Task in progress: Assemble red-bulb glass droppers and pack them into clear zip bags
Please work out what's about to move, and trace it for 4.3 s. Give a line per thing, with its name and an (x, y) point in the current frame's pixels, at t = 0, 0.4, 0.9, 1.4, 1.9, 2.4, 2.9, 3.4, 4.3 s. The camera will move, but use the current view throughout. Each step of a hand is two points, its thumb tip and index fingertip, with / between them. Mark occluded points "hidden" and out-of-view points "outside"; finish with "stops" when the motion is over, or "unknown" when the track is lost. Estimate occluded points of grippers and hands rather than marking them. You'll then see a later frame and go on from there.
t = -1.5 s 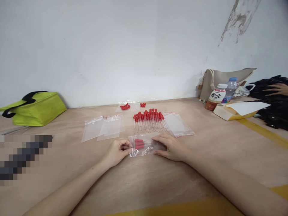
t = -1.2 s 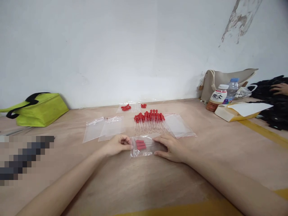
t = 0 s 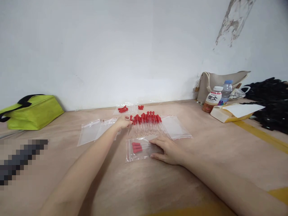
red-bulb glass dropper: (134, 124) (112, 138) (124, 149) (139, 155) (145, 155) (142, 153) stops
red-bulb glass dropper: hidden hidden hidden hidden hidden hidden (144, 122) (137, 108) (121, 140)
left hand: (134, 123)/(131, 119) (116, 136)/(107, 126) (120, 148)/(119, 145) (131, 158)/(135, 157) (133, 164)/(136, 163) (123, 145)/(123, 143) (145, 116)/(140, 116) (138, 110)/(136, 105) (118, 140)/(114, 138)

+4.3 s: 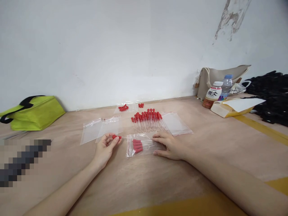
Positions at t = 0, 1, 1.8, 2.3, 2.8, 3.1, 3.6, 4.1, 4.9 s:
clear zip bag: (143, 145) (143, 144) (143, 145) (143, 146) (144, 146) (144, 147) (142, 149) (129, 157) (116, 128)
clear zip bag: (175, 124) (175, 124) (175, 124) (175, 124) (175, 124) (175, 124) (175, 124) (175, 124) (180, 120)
red-bulb glass dropper: (122, 137) (138, 140) (138, 140) (138, 141) (139, 141) (141, 142) (141, 143) hidden hidden
left hand: (119, 138)/(115, 136) (133, 146)/(129, 145) (134, 150)/(135, 142) (134, 152)/(136, 144) (133, 153)/(130, 143) (134, 155)/(133, 146) (126, 143)/(126, 141) (128, 158)/(127, 154) (119, 133)/(114, 126)
right hand: (156, 154)/(151, 141) (156, 154)/(150, 141) (156, 154)/(152, 139) (156, 154)/(152, 141) (156, 154)/(153, 140) (156, 154)/(152, 141) (156, 156)/(151, 143) (163, 133)/(162, 130) (186, 120)/(185, 118)

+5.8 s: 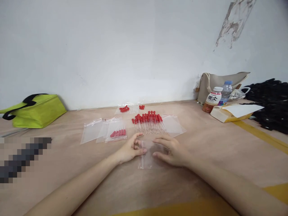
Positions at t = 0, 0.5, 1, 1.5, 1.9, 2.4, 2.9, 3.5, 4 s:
clear zip bag: (152, 155) (154, 152) (155, 153) (155, 154) (151, 151) (151, 147) (151, 146) (153, 147) (154, 146)
red-bulb glass dropper: hidden hidden hidden hidden hidden hidden hidden (137, 123) (137, 117)
left hand: (147, 150)/(144, 136) (141, 157)/(142, 155) (147, 164)/(150, 155) (147, 155)/(144, 146) (142, 149)/(136, 141) (141, 144)/(135, 139) (143, 150)/(140, 136) (141, 114)/(136, 115) (138, 111)/(137, 111)
right hand: (156, 155)/(153, 142) (156, 171)/(147, 145) (160, 171)/(148, 143) (158, 172)/(147, 143) (159, 166)/(151, 141) (157, 161)/(150, 140) stops

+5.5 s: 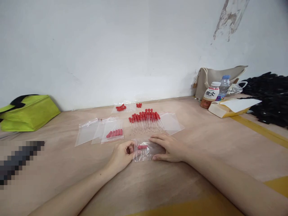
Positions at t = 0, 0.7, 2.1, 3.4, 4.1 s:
red-bulb glass dropper: (132, 125) (128, 123) (125, 145) (148, 154) (149, 154)
left hand: (139, 152)/(138, 150) (131, 122)/(129, 123) (119, 143)/(118, 142) (132, 147)/(132, 137) (132, 108)/(130, 114)

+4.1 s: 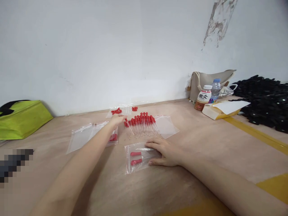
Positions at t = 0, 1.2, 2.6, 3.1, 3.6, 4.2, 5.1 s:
red-bulb glass dropper: (128, 127) (113, 147) (142, 158) stops
red-bulb glass dropper: hidden (128, 130) (128, 130) (123, 127) (110, 150) (109, 147) (117, 152)
left hand: (127, 112)/(125, 118) (108, 144)/(105, 145) (126, 122)/(124, 123) (124, 117)/(122, 119) (101, 141)/(98, 143) (100, 145)/(98, 145) (110, 152)/(106, 152)

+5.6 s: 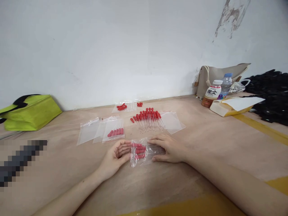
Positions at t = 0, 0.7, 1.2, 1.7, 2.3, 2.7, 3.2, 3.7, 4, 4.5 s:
red-bulb glass dropper: (142, 146) (148, 146) (144, 142) (145, 143) hidden hidden hidden hidden hidden hidden
red-bulb glass dropper: (135, 124) (135, 124) (135, 124) (131, 123) (114, 143) (117, 146) (124, 153) (131, 155) (140, 157) (144, 157)
left hand: (133, 155)/(131, 144) (134, 163)/(137, 155) (127, 128)/(126, 127) (128, 114)/(127, 119) (105, 135)/(105, 134) (107, 140)/(107, 139) (117, 152)/(117, 150) (123, 160)/(122, 159) (132, 158)/(130, 157) (132, 157)/(134, 163)
right hand: (155, 162)/(148, 142) (158, 160)/(151, 140) (155, 155)/(148, 142) (155, 156)/(149, 142) (156, 156)/(149, 143) (155, 156)/(149, 143) (156, 156)/(149, 143) (155, 157)/(149, 143) (153, 159)/(146, 145) (154, 161)/(147, 145)

